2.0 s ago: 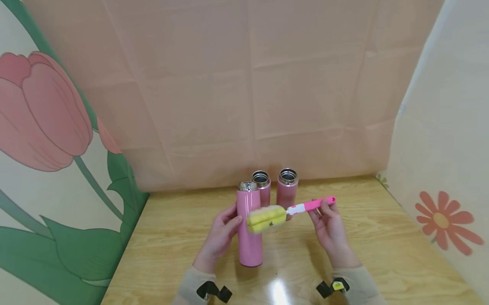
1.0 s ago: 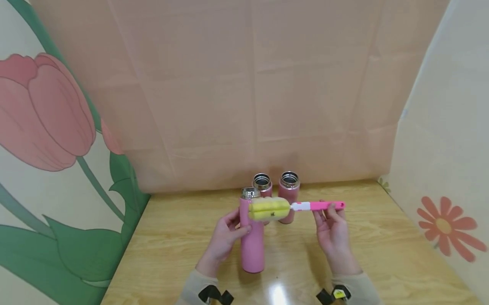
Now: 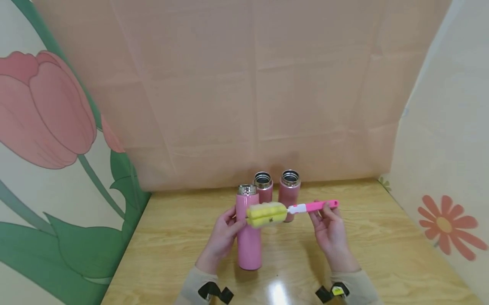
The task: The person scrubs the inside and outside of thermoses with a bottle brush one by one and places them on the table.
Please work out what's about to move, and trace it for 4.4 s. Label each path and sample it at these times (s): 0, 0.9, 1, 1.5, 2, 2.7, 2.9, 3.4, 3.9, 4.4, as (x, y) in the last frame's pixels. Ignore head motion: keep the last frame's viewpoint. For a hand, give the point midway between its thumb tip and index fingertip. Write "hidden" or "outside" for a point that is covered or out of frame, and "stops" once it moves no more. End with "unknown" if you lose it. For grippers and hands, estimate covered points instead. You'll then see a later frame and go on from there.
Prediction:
pink thermos: (248, 227) (241, 218) (241, 217) (242, 219) (250, 226) (250, 228) (250, 228) (242, 218) (230, 202) (238, 201)
yellow sponge bottle brush with pink handle: (292, 209) (284, 226) (285, 227) (286, 226) (296, 208) (296, 205) (297, 203) (290, 212) (293, 230) (283, 228)
left hand: (256, 211) (245, 203) (245, 202) (245, 203) (251, 206) (255, 210) (255, 209) (245, 202) (231, 189) (238, 187)
right hand: (334, 202) (322, 203) (321, 204) (324, 203) (336, 204) (339, 202) (340, 202) (331, 202) (328, 207) (323, 211)

